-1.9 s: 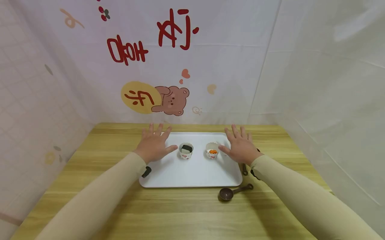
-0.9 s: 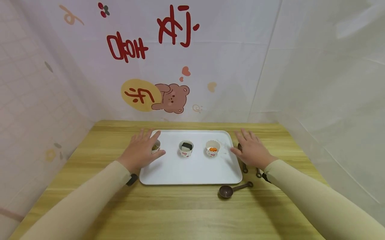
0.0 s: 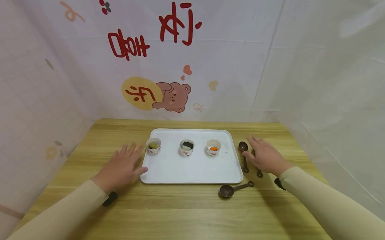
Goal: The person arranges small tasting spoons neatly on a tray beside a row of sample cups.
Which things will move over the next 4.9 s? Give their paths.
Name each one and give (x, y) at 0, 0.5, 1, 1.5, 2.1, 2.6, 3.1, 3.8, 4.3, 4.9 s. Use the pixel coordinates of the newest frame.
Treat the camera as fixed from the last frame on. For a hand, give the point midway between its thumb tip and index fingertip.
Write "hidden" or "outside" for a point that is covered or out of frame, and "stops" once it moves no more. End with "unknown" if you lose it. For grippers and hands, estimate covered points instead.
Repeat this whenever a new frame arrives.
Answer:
brown plastic spoon: (236, 189) (236, 189) (236, 189) (236, 189) (235, 188) (235, 189) (236, 190) (235, 190) (235, 192) (225, 173)
left hand: (144, 158) (145, 165) (146, 167) stops
right hand: (247, 147) (250, 158) (247, 172) (243, 184) (243, 187) (244, 189) (245, 191) (245, 193) (245, 195) (235, 183)

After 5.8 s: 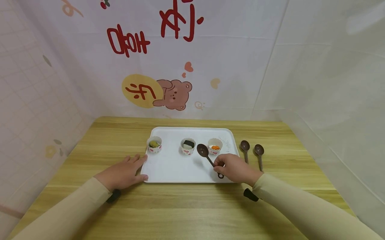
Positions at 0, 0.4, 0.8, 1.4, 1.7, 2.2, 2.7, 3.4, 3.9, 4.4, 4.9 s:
brown plastic spoon: (209, 159) (198, 155) (187, 153) (179, 151) (177, 152) stops
right hand: (215, 171) (203, 169) (191, 166) (181, 164) (178, 165) (176, 166) (176, 164) (174, 167) (173, 166) (174, 165) (177, 157)

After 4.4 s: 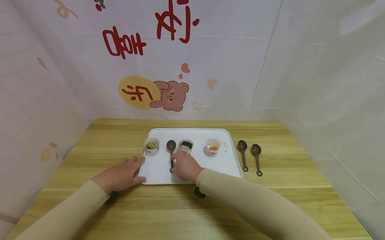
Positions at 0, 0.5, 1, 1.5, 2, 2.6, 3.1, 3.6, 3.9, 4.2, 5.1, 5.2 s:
right hand: (171, 166) (175, 158) (181, 147) (185, 145) (191, 145) (200, 144) unknown

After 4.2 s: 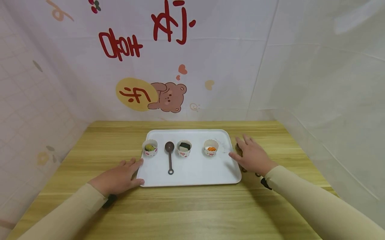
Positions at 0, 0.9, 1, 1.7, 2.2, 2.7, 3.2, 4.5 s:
right hand: (235, 147) (252, 155) (254, 156) (259, 164) (261, 173) (260, 173) (260, 172) (261, 169)

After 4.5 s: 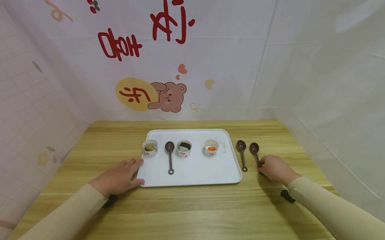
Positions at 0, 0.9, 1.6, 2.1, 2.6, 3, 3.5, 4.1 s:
brown plastic spoon: (257, 157) (255, 151) (246, 147) (238, 147) (229, 146) (222, 147) (215, 147) (207, 151)
right hand: (262, 168) (260, 164) (251, 161) (242, 160) (232, 161) (226, 162) (218, 163) (210, 166)

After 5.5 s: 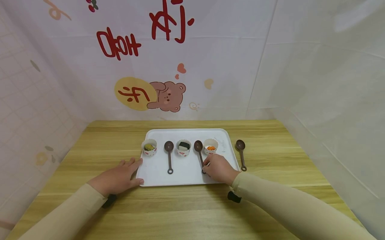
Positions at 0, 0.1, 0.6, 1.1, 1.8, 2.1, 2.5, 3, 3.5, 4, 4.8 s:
right hand: (204, 170) (204, 170) (203, 171) (203, 172) (203, 172) (203, 172) (202, 172) (202, 166) (205, 156) (209, 150) (212, 151)

